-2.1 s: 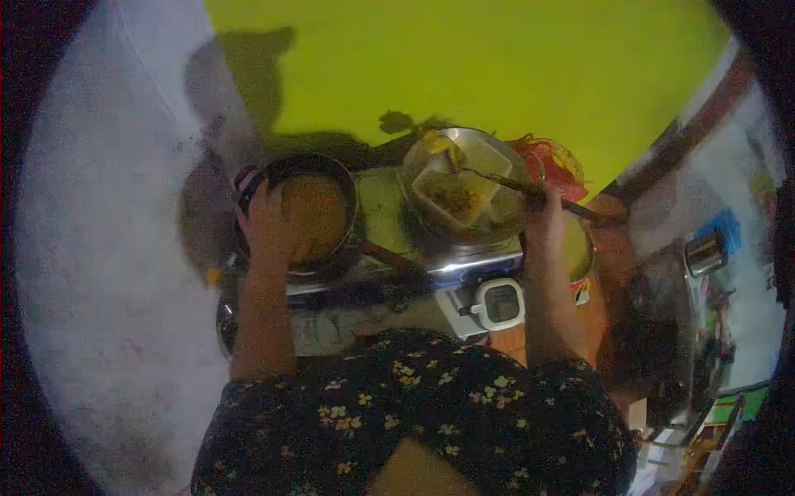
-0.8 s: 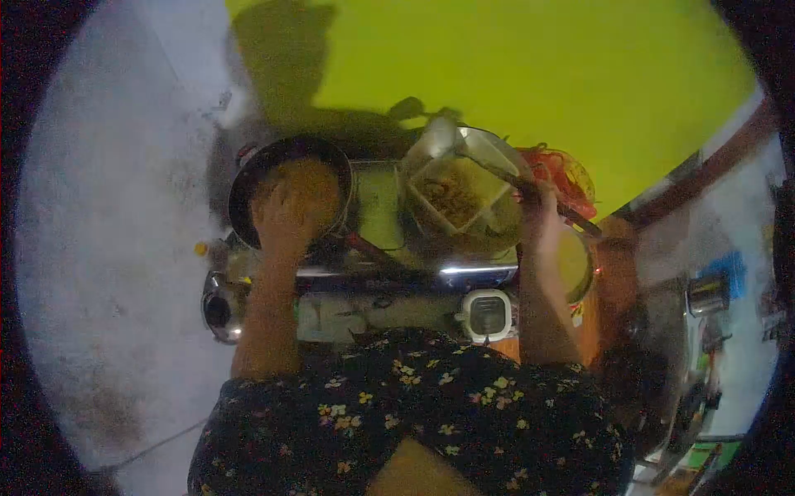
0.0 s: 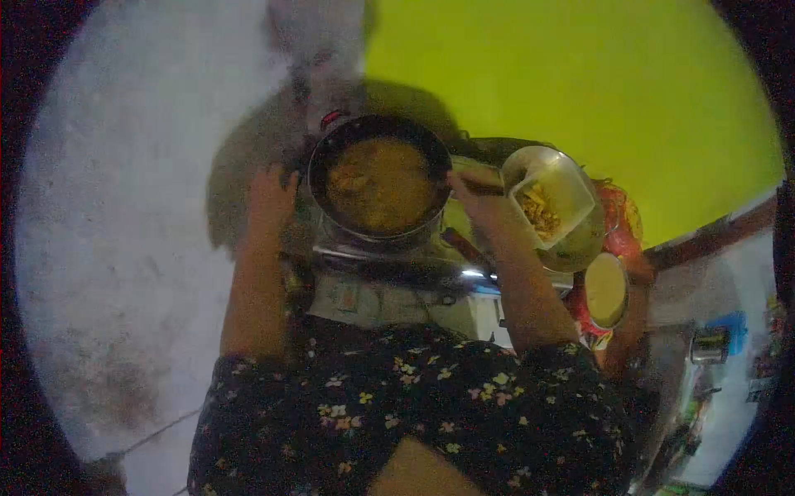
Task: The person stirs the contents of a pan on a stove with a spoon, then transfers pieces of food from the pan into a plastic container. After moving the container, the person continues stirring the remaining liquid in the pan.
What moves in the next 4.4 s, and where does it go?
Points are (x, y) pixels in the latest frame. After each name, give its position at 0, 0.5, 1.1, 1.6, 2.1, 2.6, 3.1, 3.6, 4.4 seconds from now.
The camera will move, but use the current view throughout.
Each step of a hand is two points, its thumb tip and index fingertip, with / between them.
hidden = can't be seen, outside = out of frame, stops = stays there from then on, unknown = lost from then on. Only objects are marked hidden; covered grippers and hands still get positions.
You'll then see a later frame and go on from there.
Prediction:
long-handled metal spoon: (445, 184) (418, 206) (432, 198) (431, 185) (445, 193) (454, 196) (456, 190) (444, 188) (406, 193)
left hand: (293, 173)/(277, 166) (310, 179)/(294, 175) (307, 184)/(293, 182) stops
right hand: (451, 179)/(453, 177) (435, 185)/(431, 195) (452, 189)/(447, 194) (450, 190)/(456, 188) (467, 189)/(468, 186) (482, 192)/(474, 194) (467, 194)/(469, 192) (453, 188)/(454, 188) (425, 184)/(427, 188)

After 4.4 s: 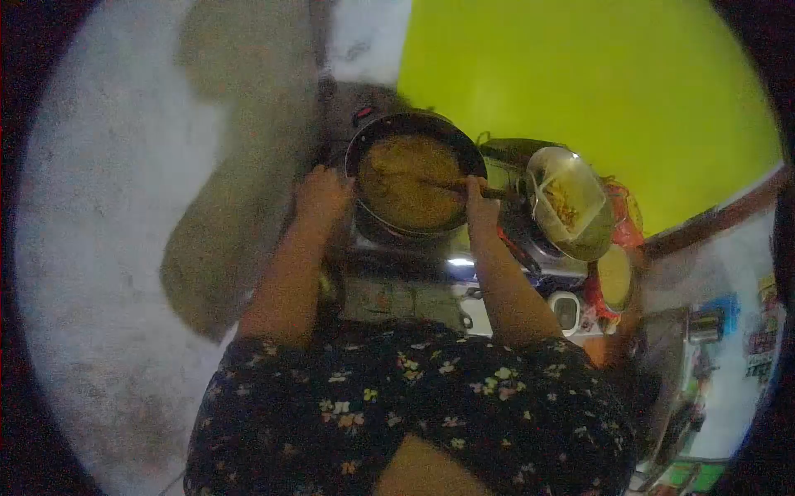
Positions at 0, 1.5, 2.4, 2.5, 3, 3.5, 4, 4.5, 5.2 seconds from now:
long-handled metal spoon: (450, 187) (481, 185) (472, 205) (472, 206) (472, 207) (475, 204) (487, 202) (502, 200) (609, 206)
large yellow food piece: hidden hidden (401, 201) (401, 202) (401, 199) (404, 198) (412, 197) (415, 198) (544, 162)
left hand: (348, 180)/(330, 176) (349, 182)/(333, 177) (347, 183)/(329, 178) (346, 182)/(329, 178) (348, 184)/(329, 182) (347, 183)/(327, 176) (342, 173)/(326, 165) (364, 163)/(343, 149) (477, 191)/(467, 168)
right hand: (469, 178)/(468, 183) (511, 179)/(502, 178) (483, 195)/(477, 206) (484, 197)/(478, 206) (483, 198)/(479, 206) (486, 194)/(479, 203) (507, 189)/(505, 191) (529, 189)/(524, 191) (637, 210)/(632, 206)

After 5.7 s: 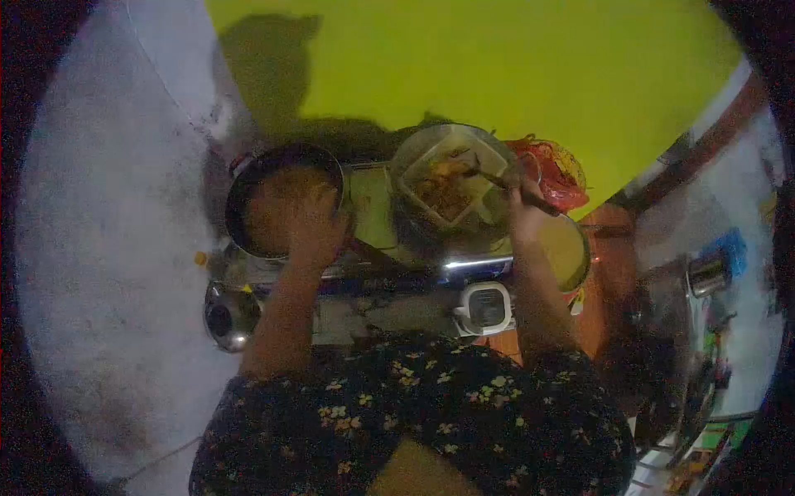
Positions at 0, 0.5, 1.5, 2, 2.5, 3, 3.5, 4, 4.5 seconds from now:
long-handled metal spoon: (503, 184) (531, 176) (315, 186) (316, 209) (291, 204) (305, 207) (293, 209) (267, 225) (281, 202)
left hand: (344, 213)/(330, 192) (348, 208)/(335, 192) (208, 227)/(195, 224) (221, 215)/(212, 215) (224, 218)/(218, 223) (224, 221)/(220, 224) (230, 221)/(223, 222) (227, 222)/(219, 221) (224, 222)/(216, 219)
right hand: (512, 177)/(510, 178) (551, 178)/(541, 181) (323, 181)/(326, 179) (317, 196)/(321, 197) (304, 190)/(308, 195) (314, 197)/(313, 202) (293, 203)/(298, 204) (264, 220)/(267, 220) (274, 199)/(280, 200)

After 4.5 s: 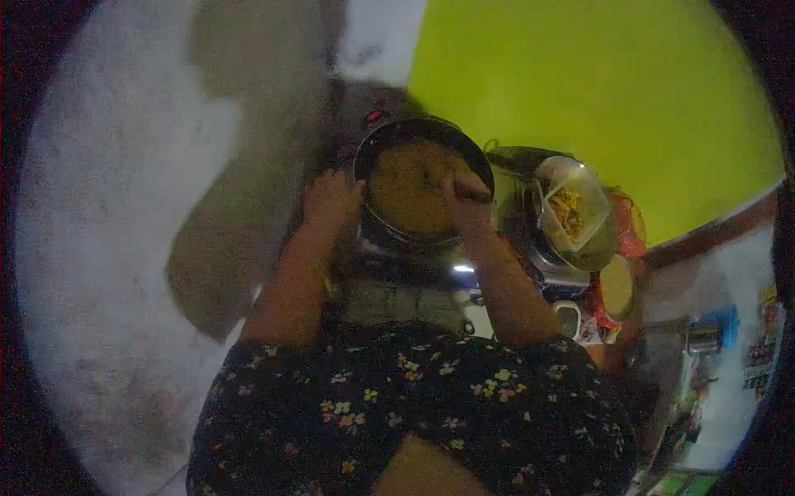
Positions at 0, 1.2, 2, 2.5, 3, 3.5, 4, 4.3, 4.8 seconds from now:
long-handled metal spoon: (452, 186) (447, 196) (433, 212) (433, 212) (435, 211) (457, 200) (484, 200) (512, 201) (571, 214)
browned food piece: hidden (386, 182) (385, 190) (383, 190) (381, 190) (384, 190) (412, 182) (436, 177) (513, 164)
left hand: (357, 182)/(337, 175) (351, 178)/(341, 178) (351, 179)/(343, 182) (352, 180)/(343, 182) (351, 179)/(343, 178) (352, 179)/(345, 181) (358, 179)/(344, 177) (361, 178)/(341, 174) (369, 172)/(341, 155)
right hand: (445, 180)/(451, 183) (465, 194)/(463, 194) (436, 216)/(438, 212) (436, 214)/(437, 214) (436, 215)/(436, 210) (471, 192)/(465, 200) (506, 189)/(496, 194) (532, 194)/(525, 197) (598, 214)/(594, 210)

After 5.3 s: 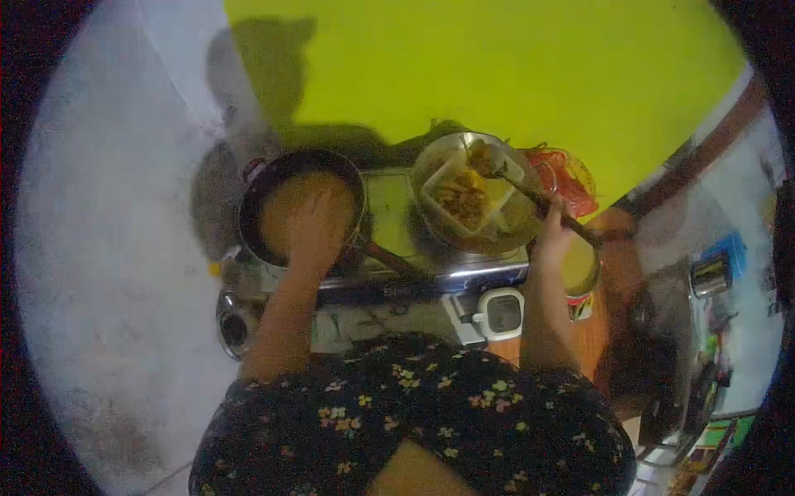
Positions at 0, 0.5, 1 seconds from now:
long-handled metal spoon: (532, 195) (545, 194) (384, 197)
browned food piece: (479, 157) (490, 179) hidden
left hand: (344, 217)/(325, 192) (379, 213)/(360, 193) (264, 234)/(241, 216)
right hand: (556, 196)/(548, 198) (554, 193)/(548, 193) (391, 216)/(394, 213)

